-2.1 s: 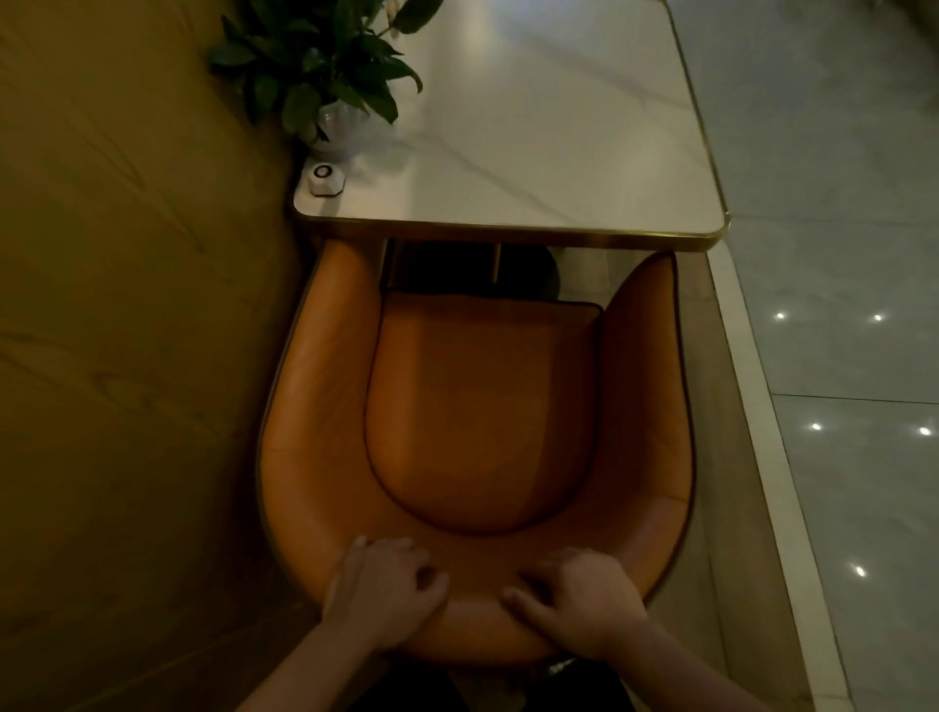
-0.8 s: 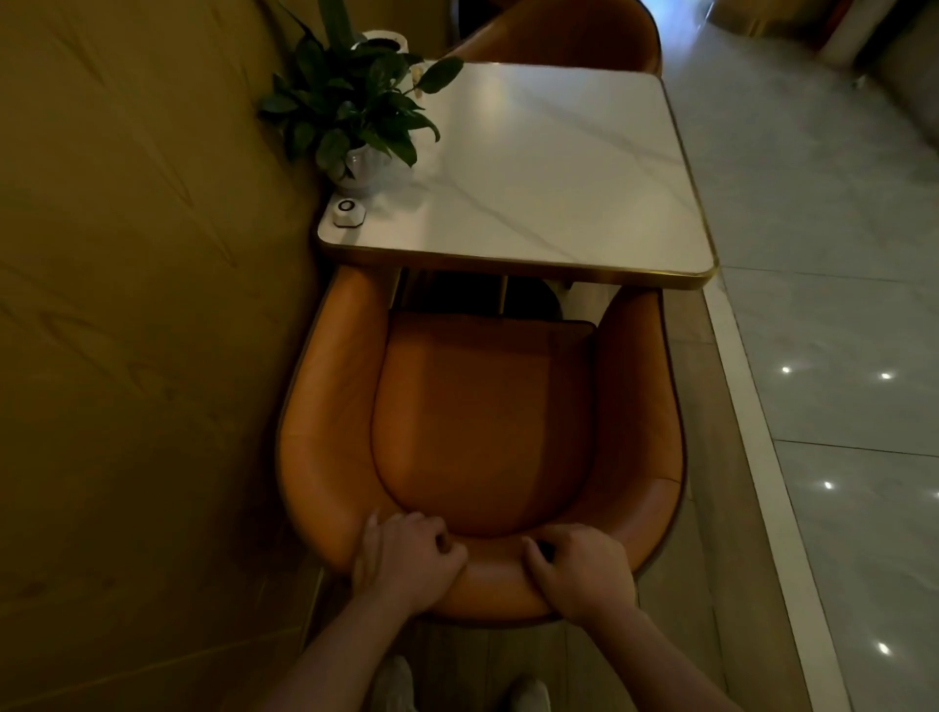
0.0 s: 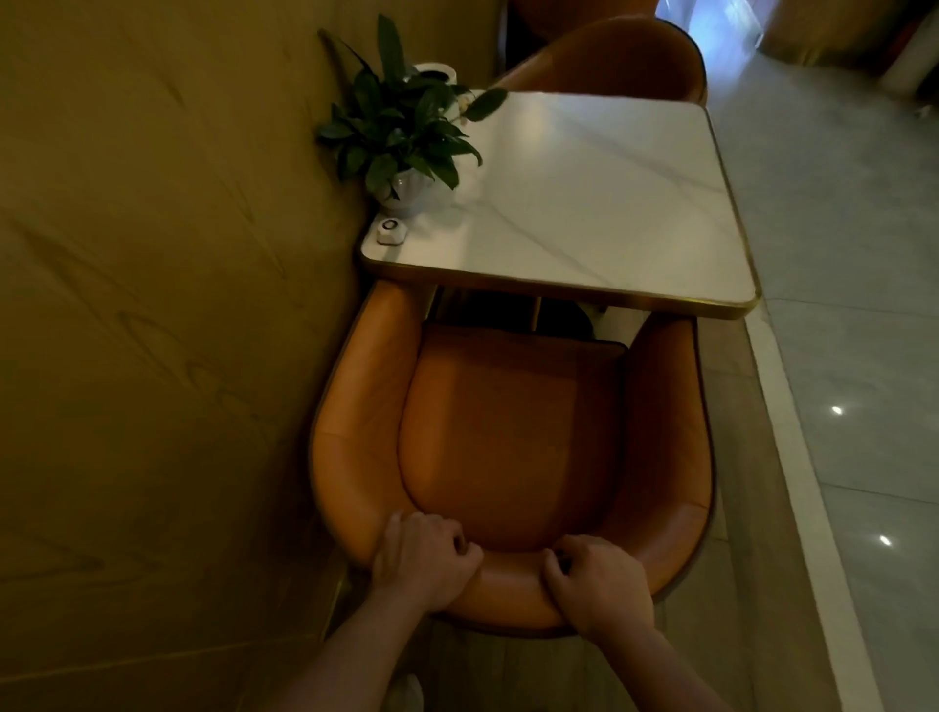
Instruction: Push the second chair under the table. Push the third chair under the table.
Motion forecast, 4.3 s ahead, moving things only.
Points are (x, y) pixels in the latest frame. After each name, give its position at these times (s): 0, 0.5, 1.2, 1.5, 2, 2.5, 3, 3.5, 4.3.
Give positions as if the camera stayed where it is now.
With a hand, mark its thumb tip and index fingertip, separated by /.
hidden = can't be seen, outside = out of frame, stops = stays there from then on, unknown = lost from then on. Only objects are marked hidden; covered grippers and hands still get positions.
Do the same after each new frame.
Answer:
orange leather armchair: (511, 452) (513, 452) (506, 453) (503, 427) stops
left hand: (475, 536)/(456, 549) (472, 539)/(456, 545) (469, 537)/(453, 532) (466, 490)/(454, 462) (491, 398)/(473, 342) (635, 338)/(608, 283) (822, 288)/(790, 233) (839, 211)/(808, 170) (852, 129)/(819, 109)
right hand: (545, 547)/(557, 566) (543, 546)/(553, 558) (539, 541)/(545, 545) (538, 524)/(543, 524) (564, 426)/(569, 420) (708, 330)/(707, 323) (911, 274)/(906, 254) outside/(938, 172) (912, 102)/(899, 98)

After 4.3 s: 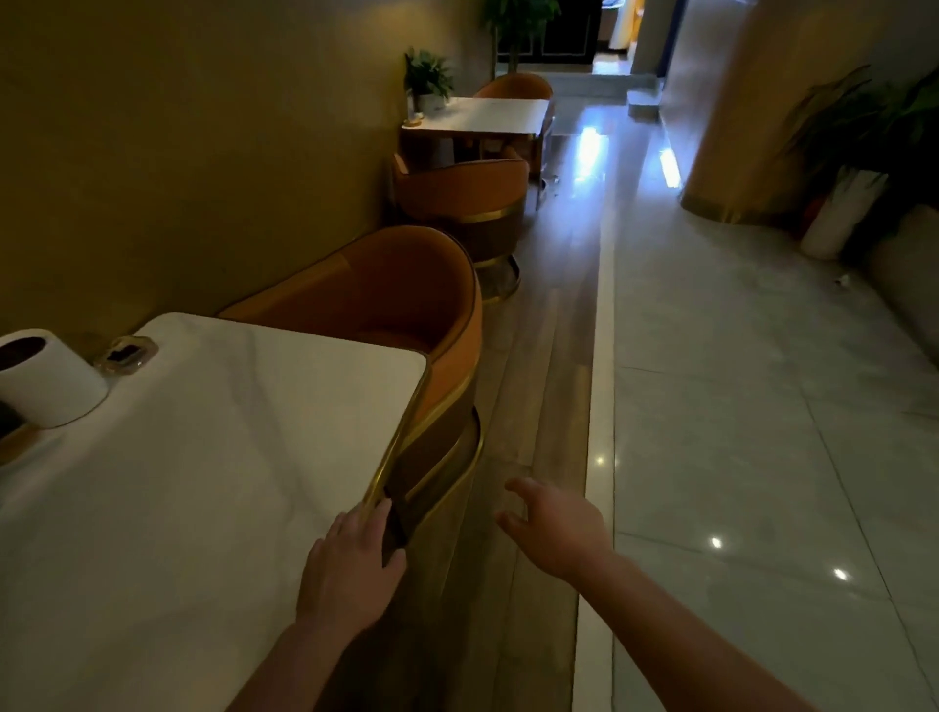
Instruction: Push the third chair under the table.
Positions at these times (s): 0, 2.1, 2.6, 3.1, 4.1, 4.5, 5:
orange leather armchair: (384, 323) (384, 323) (391, 311) (390, 306) (375, 298) (372, 299) (362, 306)
left hand: (405, 535)/(384, 486) (437, 244)/(430, 261) (428, 252)/(428, 264) (431, 240)/(435, 256) (403, 218)/(407, 243) (401, 222)/(408, 241) (391, 231)/(395, 251)
right hand: (496, 501)/(505, 474) (424, 220)/(418, 226) (410, 233)/(414, 238) (412, 232)/(412, 244) (375, 226)/(377, 236) (371, 225)/(372, 239) (356, 229)/(356, 240)

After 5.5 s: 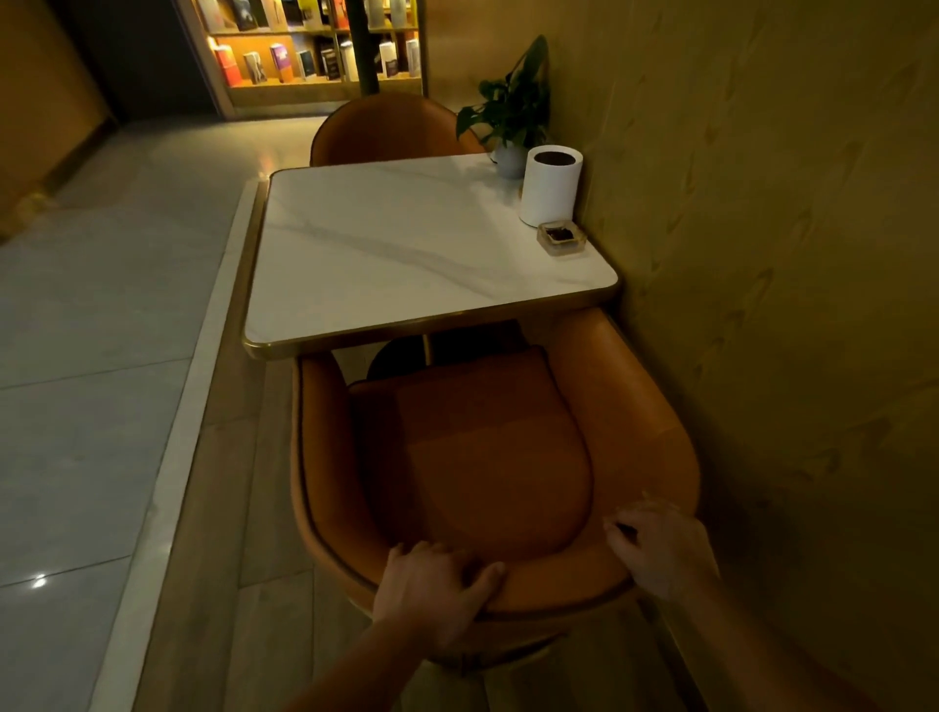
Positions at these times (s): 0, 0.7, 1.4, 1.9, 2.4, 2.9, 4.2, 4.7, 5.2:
orange leather armchair: (484, 473) (486, 471) (485, 463) (484, 457) (487, 456) (484, 456) (452, 438) stops
left hand: (502, 559)/(480, 565) (472, 530)/(454, 544) (454, 523)/(438, 548) (456, 516)/(442, 535) (462, 514)/(451, 539) (465, 514)/(454, 534) (400, 570)/(389, 494) (333, 542)/(343, 459) (318, 676)/(378, 572)
right hand: (603, 519)/(600, 517) (587, 508)/(589, 522) (568, 488)/(571, 486) (567, 483)/(568, 487) (569, 477)/(572, 479) (568, 479)/(571, 480) (563, 510)/(574, 475) (480, 553)/(515, 506) outside

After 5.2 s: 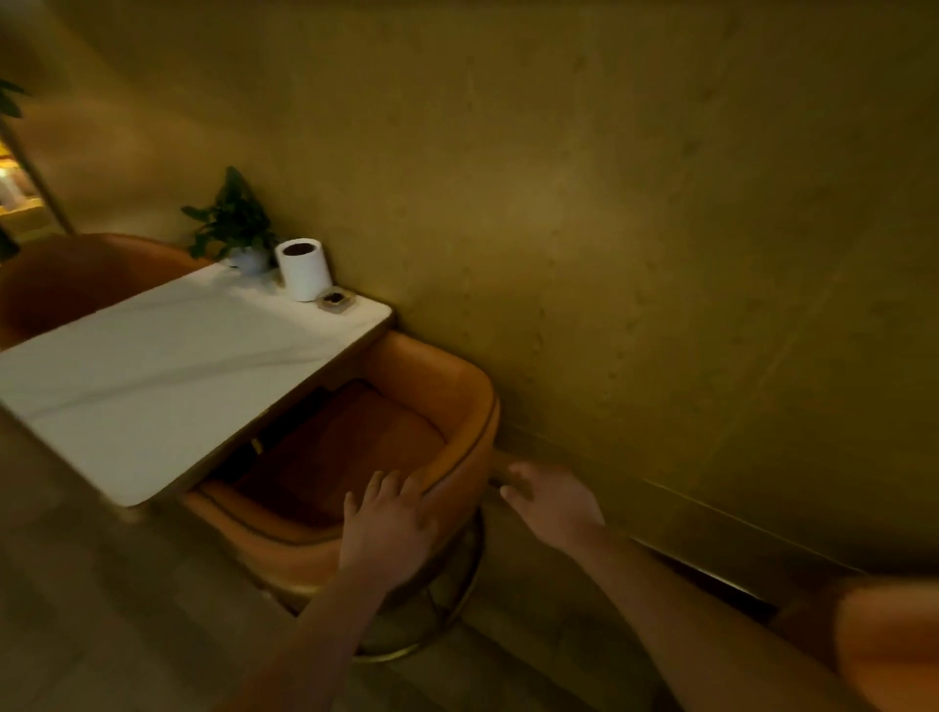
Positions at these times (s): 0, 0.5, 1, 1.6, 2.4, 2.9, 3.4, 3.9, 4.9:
orange leather armchair: (880, 646) (880, 646) (880, 646) (880, 646) (880, 646) outside outside outside outside
left hand: (432, 506)/(422, 462) (544, 552)/(532, 497) (684, 621)/(672, 553) (866, 686)/(880, 639) outside outside outside outside/(910, 709) (913, 694)/(923, 692)
right hand: (503, 481)/(510, 463) (639, 542)/(641, 514) (799, 651)/(790, 627) outside outside outside outside outside outside

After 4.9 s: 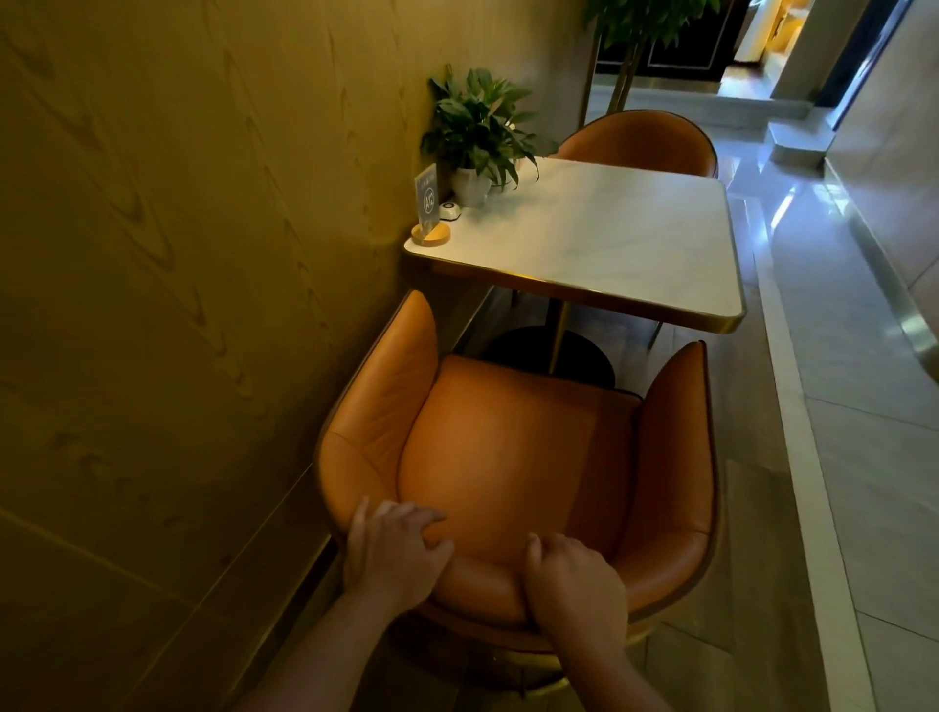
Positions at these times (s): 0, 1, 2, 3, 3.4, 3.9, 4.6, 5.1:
orange leather armchair: (516, 473) (496, 446) (488, 426) (484, 421) (483, 421) (480, 404) stops
left hand: (449, 527)/(443, 505) (430, 483)/(417, 480) (414, 442)/(404, 448) (414, 420)/(410, 402) (413, 421)/(411, 401) (416, 418)/(409, 402) (548, 357)/(528, 335) (663, 278)/(641, 251)
right hand: (529, 532)/(538, 567) (513, 498)/(520, 515) (480, 443)/(496, 460) (483, 432)/(504, 429) (485, 434)/(506, 429) (504, 426)/(524, 412) (650, 347)/(656, 343) (751, 268)/(748, 274)

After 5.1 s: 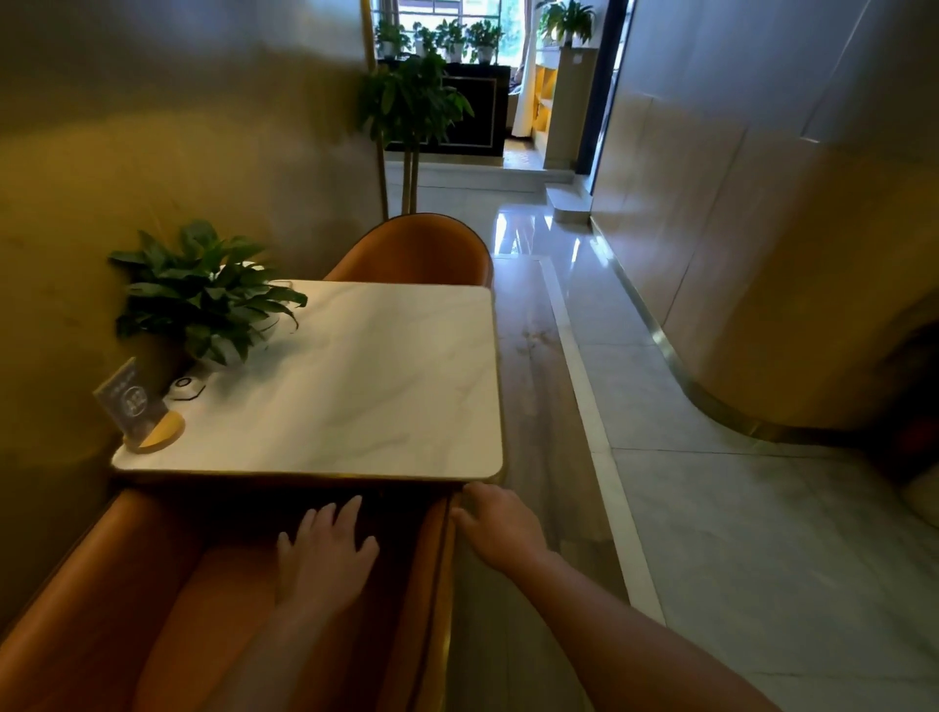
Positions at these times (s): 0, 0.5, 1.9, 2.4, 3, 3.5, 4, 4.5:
left hand: (371, 528)/(351, 487) (457, 409)/(442, 382) (502, 271)/(486, 264) (501, 251)/(484, 249) (472, 228)/(457, 230) (446, 220)/(437, 227) (440, 220)/(439, 230) (434, 219)/(436, 235)
right hand: (453, 503)/(459, 496) (515, 396)/(520, 393) (531, 255)/(528, 255) (519, 226)/(515, 229) (470, 207)/(469, 211) (431, 208)/(424, 213) (422, 215)/(420, 222) (416, 218)/(413, 227)

